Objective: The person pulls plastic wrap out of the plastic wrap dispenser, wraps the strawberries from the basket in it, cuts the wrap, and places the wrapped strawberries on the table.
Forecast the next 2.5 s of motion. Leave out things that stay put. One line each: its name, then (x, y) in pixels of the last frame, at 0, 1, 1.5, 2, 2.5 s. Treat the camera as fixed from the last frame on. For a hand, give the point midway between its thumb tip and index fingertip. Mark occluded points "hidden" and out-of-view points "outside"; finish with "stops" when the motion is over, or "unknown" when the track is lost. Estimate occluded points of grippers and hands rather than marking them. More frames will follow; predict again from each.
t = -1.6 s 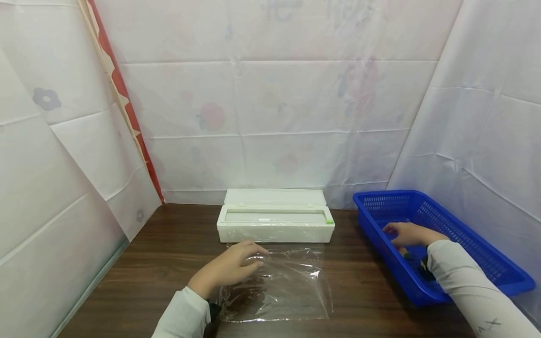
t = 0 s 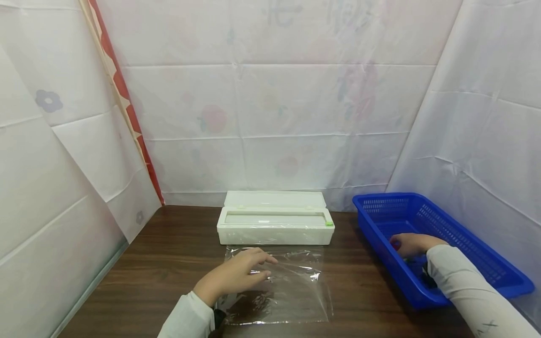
red strawberry: (396, 244) (401, 223) (397, 214) (379, 210) hidden
left hand: (267, 270) (264, 266) (259, 261) (253, 257) unknown
right hand: (386, 253) (393, 227) (388, 215) (370, 211) unknown

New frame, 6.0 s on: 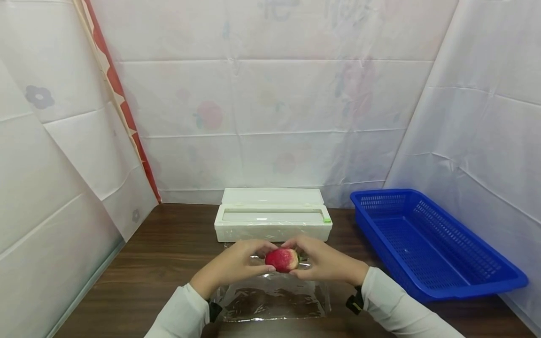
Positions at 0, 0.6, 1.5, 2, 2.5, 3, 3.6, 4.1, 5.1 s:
red strawberry: (281, 260) (279, 278) (277, 295) stops
left hand: (269, 263) (266, 280) (264, 298) (263, 299) (262, 298) (259, 293) (244, 307) (247, 322) (247, 308)
right hand: (279, 263) (275, 281) (273, 297) (272, 298) (271, 296) (280, 292) (301, 311) (302, 319) (301, 310)

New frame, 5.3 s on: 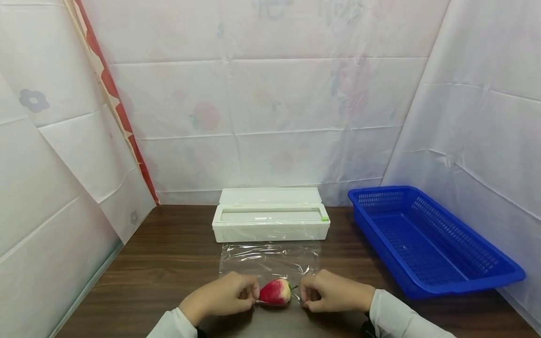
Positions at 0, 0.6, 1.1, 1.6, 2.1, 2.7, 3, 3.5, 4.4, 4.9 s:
red strawberry: (276, 293) (276, 296) (276, 297) (276, 295) (276, 293) (277, 287) (277, 284) (277, 280) stops
clear plastic wrap sheet: (270, 274) (271, 275) (271, 274) (271, 272) (272, 268) (273, 265) stops
left hand: (247, 303) (251, 299) (248, 314) (255, 297) (253, 293) (254, 286) (252, 283) (248, 281) (238, 272) (263, 279)
right hand: (299, 305) (289, 295) (288, 297) (288, 294) (289, 288) (293, 282) (292, 280) unknown

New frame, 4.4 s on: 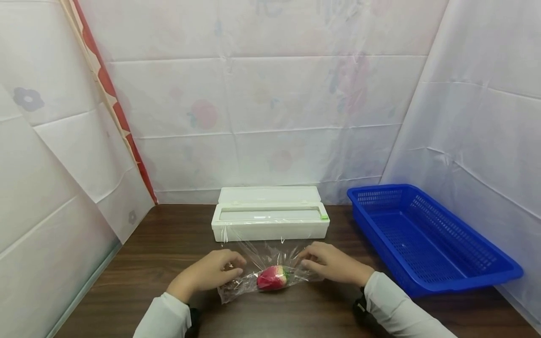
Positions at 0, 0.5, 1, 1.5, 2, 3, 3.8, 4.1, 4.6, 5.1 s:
red strawberry: (272, 279) (272, 279) (273, 277) (273, 273) (273, 270) (270, 266) (271, 264) (271, 260) (271, 256) (271, 253)
clear plastic wrap sheet: (271, 266) (272, 263) (272, 262) (272, 259) (272, 257) (269, 256) (273, 255) (273, 254) stops
left hand: (237, 272) (262, 278) (263, 279) (263, 276) (261, 273) (253, 260) (264, 264) (264, 263) (265, 258) (265, 256)
right hand: (293, 263) (270, 281) (270, 280) (270, 275) (268, 269) (266, 262) (266, 257) stops

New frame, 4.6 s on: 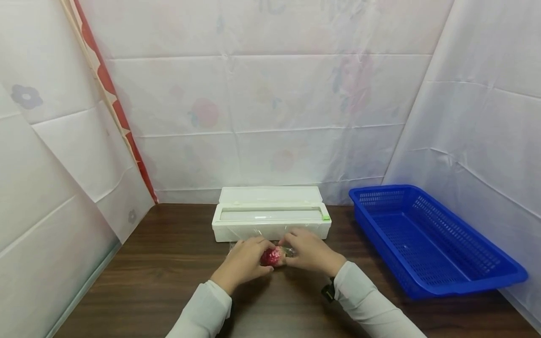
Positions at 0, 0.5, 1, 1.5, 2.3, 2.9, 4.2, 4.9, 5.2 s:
left hand: (266, 259) (266, 256) (266, 255) (242, 226) (211, 216) unknown
right hand: (274, 254) (269, 255) (269, 252) (270, 252) (271, 253) (272, 242) (315, 220) stops

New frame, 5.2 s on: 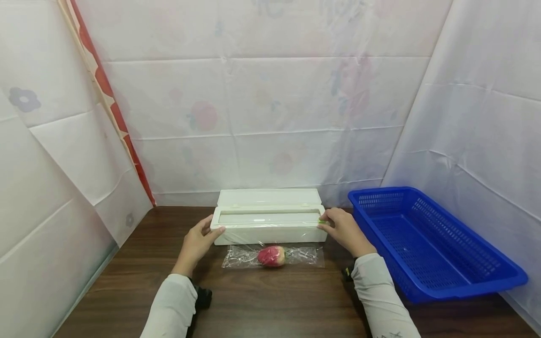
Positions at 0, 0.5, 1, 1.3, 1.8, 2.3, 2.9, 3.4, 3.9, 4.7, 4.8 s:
green sliding cutter: (322, 222) (320, 222) (320, 221) (314, 221) (311, 221) (312, 222) (312, 222) (309, 221) (305, 222) (298, 221) (297, 222)
right hand: (313, 225) (312, 226) (312, 226) (308, 225) (306, 223) (302, 223) (302, 226) (300, 225) (299, 226) stops

